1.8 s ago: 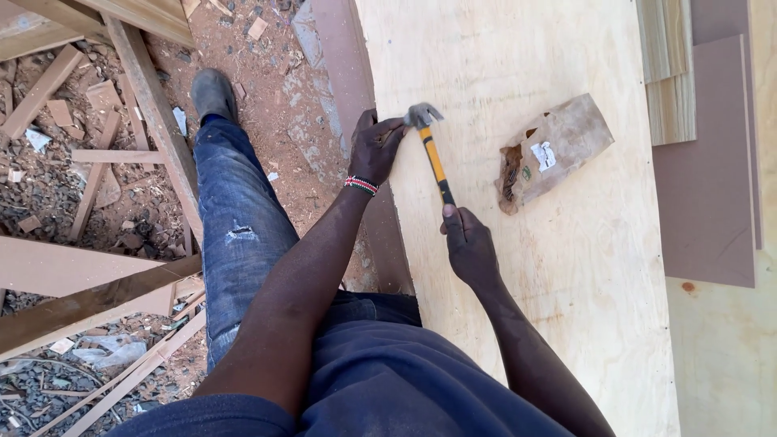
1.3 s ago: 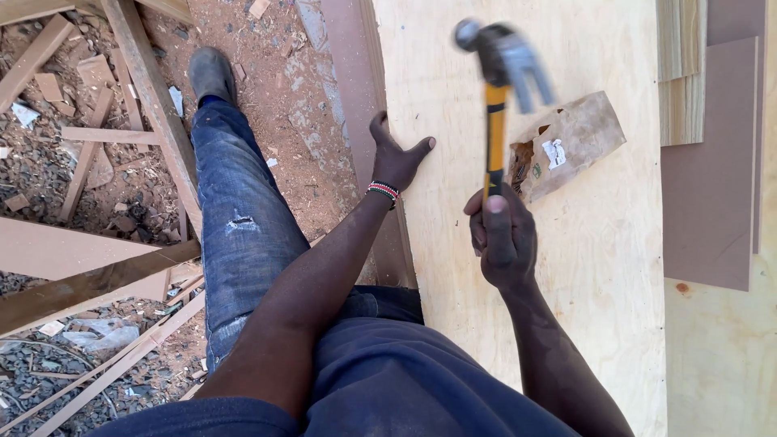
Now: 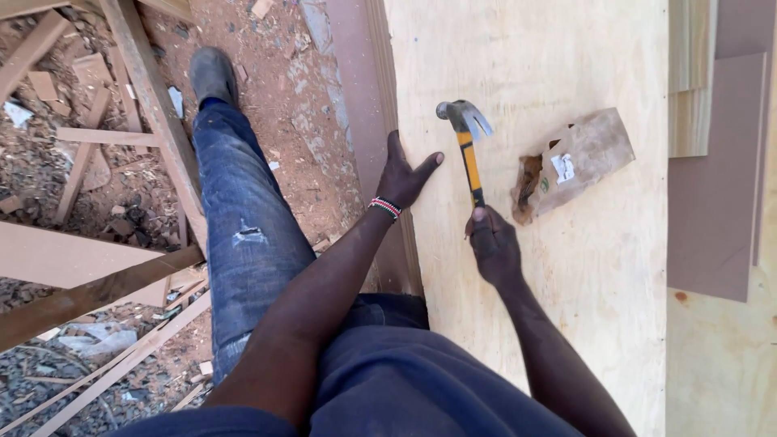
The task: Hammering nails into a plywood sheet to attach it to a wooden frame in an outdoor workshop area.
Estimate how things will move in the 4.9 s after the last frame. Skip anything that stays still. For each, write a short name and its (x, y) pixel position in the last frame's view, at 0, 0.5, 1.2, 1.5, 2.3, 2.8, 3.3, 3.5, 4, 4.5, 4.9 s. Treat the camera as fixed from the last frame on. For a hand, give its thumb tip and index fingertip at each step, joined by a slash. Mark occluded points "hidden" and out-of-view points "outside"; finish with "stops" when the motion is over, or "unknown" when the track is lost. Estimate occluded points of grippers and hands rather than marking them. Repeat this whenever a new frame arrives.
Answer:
yellow and black claw hammer: (469, 160) (516, 162) (509, 177) (531, 156) (566, 219) (564, 338) (563, 296) (567, 295) (565, 296) (592, 310) (600, 323)
brown paper bag: (572, 164) (572, 164) (572, 164) (572, 164) (597, 297) (598, 415) (588, 409) stops
bunch of small nails: hidden outside outside (582, 11) (539, 173) (519, 251) stops
small steel nail: hidden hidden hidden hidden (579, 29) (579, 29) (554, 27) (560, 45) (518, 138) (473, 239) (458, 249)
left hand: (446, 153)/(413, 136) (464, 83)/(457, 31) outside outside/(593, 30) (569, 167)/(542, 198) (571, 181)/(572, 197) (542, 23)/(535, 15) (543, 48)/(536, 44) (455, 217)/(461, 211) (454, 237)/(464, 225) (449, 239)/(456, 232)
right hand: (480, 210)/(469, 235) (491, 200)/(485, 222) (479, 212)/(482, 230) (493, 191)/(492, 214) (546, 252)/(554, 267) (552, 363)/(559, 368) (537, 321)/(534, 329) (539, 320)/(536, 329) (544, 330)/(539, 335) (553, 338)/(550, 336) (547, 336)/(551, 335)

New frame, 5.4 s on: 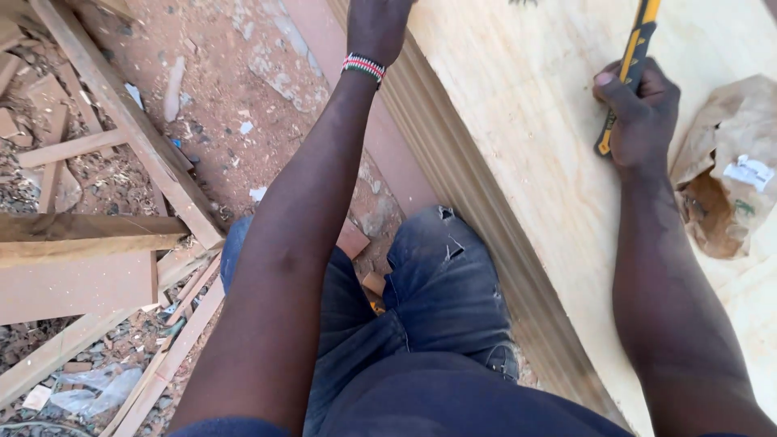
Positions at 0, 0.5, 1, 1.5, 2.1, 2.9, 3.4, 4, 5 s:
yellow and black claw hammer: (639, 42) (640, 22) (636, 22) outside outside outside outside outside (617, 86)
left hand: (407, 0)/(379, 9) outside outside outside outside outside outside outside outside
right hand: (603, 81)/(604, 82) (596, 95)/(596, 98) (594, 94)/(591, 96) (523, 24)/(510, 40) outside outside outside outside (583, 145)/(586, 162)

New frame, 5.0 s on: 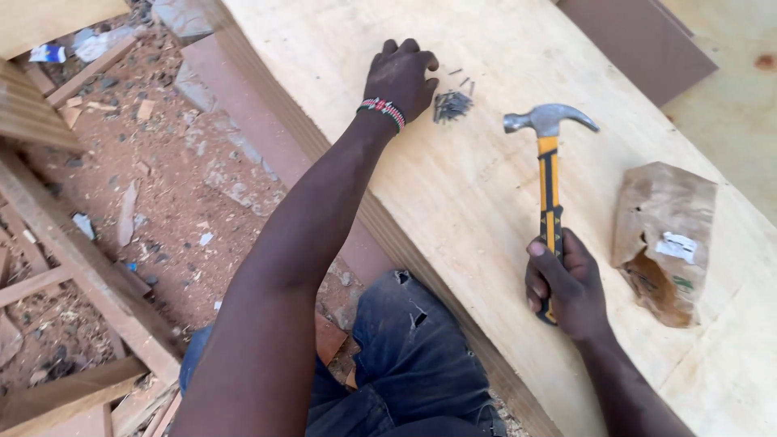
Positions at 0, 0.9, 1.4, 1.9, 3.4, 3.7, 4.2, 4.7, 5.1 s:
yellow and black claw hammer: (549, 188) (555, 192) (553, 194) (550, 193) (404, 141) (406, 145) (431, 97) (456, 98) (409, 147)
small steel nail: hidden (262, 98) (300, 122) (330, 111) (364, 123) (365, 124) (365, 122) (364, 123) hidden
left hand: (433, 83)/(432, 70) (266, 101)/(264, 88) (298, 126)/(296, 115) (331, 114)/(330, 108) (362, 124)/(366, 120) (363, 123)/(368, 120) (363, 124)/(369, 122) (354, 130)/(336, 88) (349, 139)/(339, 89)
right hand: (533, 243)/(539, 257) (539, 240)/(539, 248) (536, 242)/(532, 248) (533, 245)/(539, 252) (435, 189)/(445, 189) (435, 193)/(449, 195) (452, 172)/(460, 174) (445, 179)/(462, 183) (440, 187)/(460, 194)

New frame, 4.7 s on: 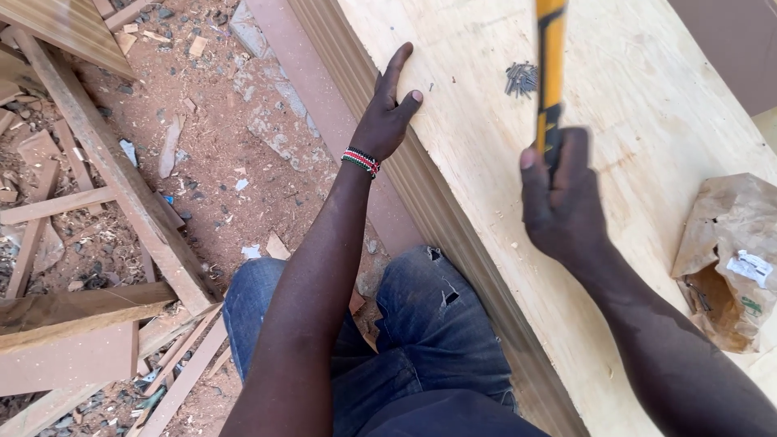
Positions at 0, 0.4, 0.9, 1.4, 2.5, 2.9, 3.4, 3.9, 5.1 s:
yellow and black claw hammer: (550, 67) (481, 116) (478, 112) (610, 189) (649, 184) (640, 185) (612, 182) (548, 194) (531, 196)
small steel nail: hidden hidden hidden hidden (396, 65) (421, 146) (469, 150) (477, 156) (474, 157)
left hand: (420, 92)/(408, 44) (413, 100)/(411, 45) (412, 99)/(412, 45) (449, 70)/(451, 29) (403, 72)/(405, 56) (424, 152)/(421, 142) (474, 155)/(476, 146) (479, 156)/(482, 147) (481, 156)/(480, 146)
right hand: (517, 155)/(533, 162) (506, 164)/(525, 175) (498, 169)/(520, 175) (589, 246)/(595, 261) (611, 240)/(615, 252) (603, 240)/(600, 245) (588, 251)/(583, 248) (561, 271)/(549, 251) (557, 265)/(552, 226)

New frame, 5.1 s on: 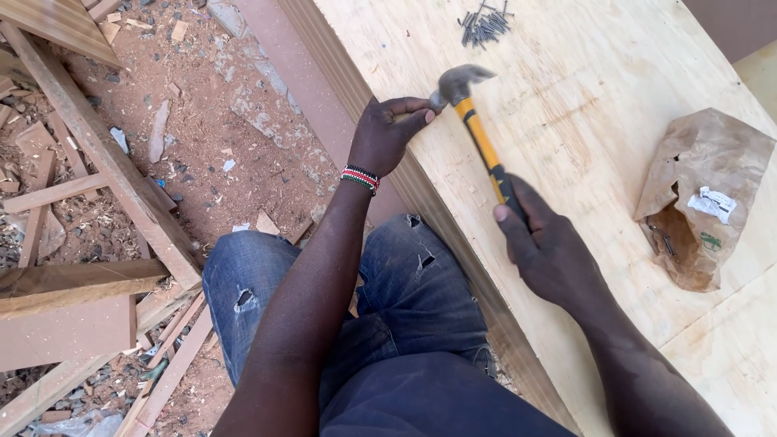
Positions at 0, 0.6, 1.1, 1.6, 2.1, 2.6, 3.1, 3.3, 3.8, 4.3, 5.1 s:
yellow and black claw hammer: (482, 142) (561, 106) (510, 123) (514, 132) (508, 132) (465, 69) (472, 94) (475, 92) (562, 125) (530, 244) (503, 111)
left hand: (438, 109)/(439, 99) (434, 112)/(439, 112) (437, 109)/(439, 99) (436, 111)/(440, 105) (421, 110)/(438, 99) (421, 111)/(437, 97) (433, 113)/(434, 112) (433, 110)/(433, 109) (422, 100)/(430, 98) stops
right hand: (508, 208)/(507, 172) (543, 199)/(546, 156) (517, 192)/(504, 166) (516, 253)/(530, 178) (493, 19)/(509, 39) (472, 12)/(473, 16) outside/(521, 28) outside/(535, 29) (596, 86)/(576, 80) (561, 291)/(534, 291) (504, 187)/(515, 169)

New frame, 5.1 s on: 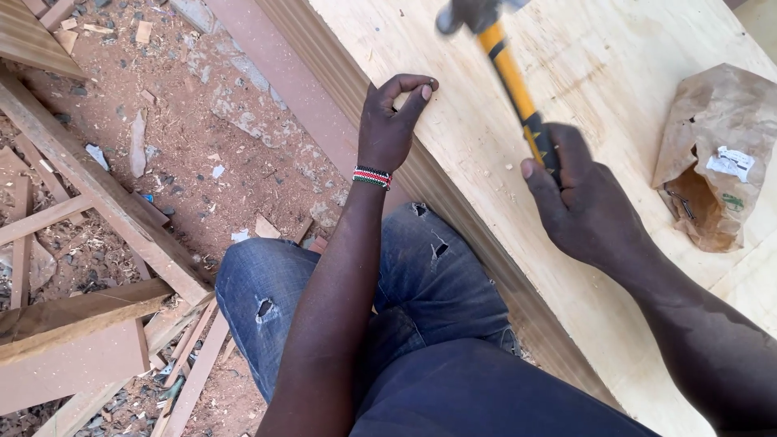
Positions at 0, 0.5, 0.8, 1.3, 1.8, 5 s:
yellow and black claw hammer: (516, 89) (522, 87) (518, 86) (589, 52) (492, 118) (570, 102)
left hand: (429, 88)/(435, 89) (429, 87)/(436, 90) (429, 87)/(437, 90) (404, 86)/(397, 47) (392, 88)/(392, 56) (300, 49)/(303, 59)
right hand: (524, 169)/(530, 148) (532, 163)/(530, 136) (534, 164)/(533, 133) (556, 151)/(563, 140) (522, 173)/(537, 173) (561, 157)/(560, 157)

